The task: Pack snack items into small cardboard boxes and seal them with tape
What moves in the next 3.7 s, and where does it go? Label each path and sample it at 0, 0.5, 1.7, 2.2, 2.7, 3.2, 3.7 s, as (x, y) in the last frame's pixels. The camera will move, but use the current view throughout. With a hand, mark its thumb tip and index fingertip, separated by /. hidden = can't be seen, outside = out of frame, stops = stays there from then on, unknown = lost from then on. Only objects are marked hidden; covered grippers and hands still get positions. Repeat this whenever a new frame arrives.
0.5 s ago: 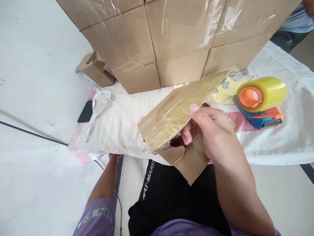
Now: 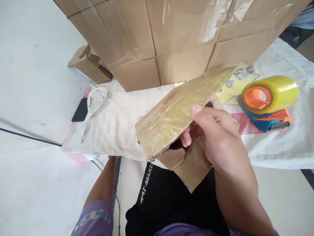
small taped cardboard box with red snack: (183, 128) (162, 117) (171, 104) (163, 110) (161, 109) (162, 114) (159, 122)
blue-orange dispenser with yellow tape: (267, 102) (267, 102) (267, 102) (267, 102) (267, 102) (267, 102) (270, 110)
right hand: (189, 104)/(187, 140) (170, 113)/(156, 92) (199, 94)/(196, 68) (204, 90)/(196, 74) (199, 90)/(187, 85) (217, 85)/(212, 76) (303, 87)/(282, 91)

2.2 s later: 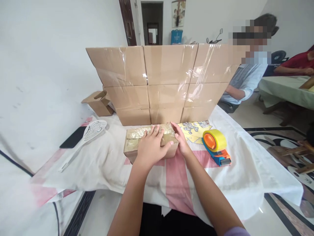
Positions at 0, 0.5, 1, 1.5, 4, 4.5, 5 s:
small taped cardboard box with red snack: (150, 143) (149, 142) (147, 145) (144, 149) (148, 147) stops
blue-orange dispenser with yellow tape: (216, 147) (216, 147) (216, 147) (217, 149) (254, 179) (211, 153) (221, 156)
left hand: (170, 142)/(163, 129) (172, 146)/(168, 133) (174, 135)/(172, 140) (176, 144)/(174, 143) unknown
right hand: (175, 133)/(171, 123) (173, 132)/(167, 128) (182, 131)/(179, 125) (222, 137)/(217, 138) outside/(277, 174) (207, 145)/(204, 144) (220, 139)/(224, 138)

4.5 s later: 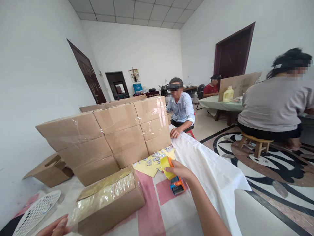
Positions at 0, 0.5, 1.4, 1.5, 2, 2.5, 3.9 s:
small taped cardboard box with red snack: (108, 200) (108, 200) (108, 200) (108, 200) (104, 201) (110, 198) (212, 161)
blue-orange dispenser with yellow tape: (172, 175) (174, 175) (166, 172) stops
strip of clear tape: hidden (110, 197) (92, 196) (85, 199) (95, 198) (104, 190) hidden
right hand: (163, 169)/(163, 169) (166, 160)/(170, 158) (109, 172)/(119, 176) (95, 180)/(106, 180) (96, 189)/(103, 190) (101, 183)/(116, 169) (211, 173)/(234, 162)

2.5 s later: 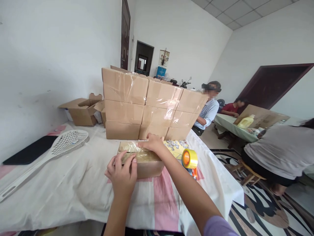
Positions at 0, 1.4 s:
small taped cardboard box with red snack: (141, 159) (228, 172)
left hand: (133, 159)/(135, 156) (126, 162)/(129, 158)
right hand: (136, 144)/(146, 139) (228, 180)/(251, 181)

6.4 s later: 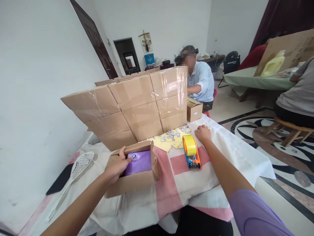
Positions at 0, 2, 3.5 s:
small cardboard box with taped flaps: (132, 170) (143, 159) (148, 165)
purple snack pack: (138, 163) (148, 156) hidden
right hand: (197, 130)/(197, 129) (156, 143)/(159, 132) (188, 145)/(192, 132)

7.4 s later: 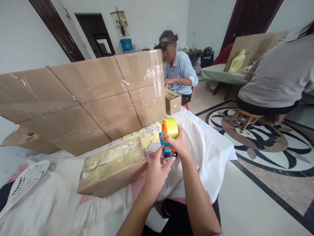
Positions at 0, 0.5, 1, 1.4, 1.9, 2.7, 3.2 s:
blue-orange dispenser with yellow tape: (168, 137) (168, 146) (174, 146) (170, 150) (171, 148) (167, 147) (169, 149)
left hand: (172, 158)/(164, 147) (177, 164)/(174, 160) (166, 170)/(161, 165) (168, 168)/(166, 162) (167, 171)/(167, 167) (162, 178)/(157, 191) (167, 186)/(162, 197)
right hand: (164, 135)/(167, 127) (179, 135)/(170, 135) (181, 133)/(174, 136) (176, 142)/(169, 140) (178, 140)/(170, 142) (177, 139)/(171, 145) (181, 139)/(176, 146)

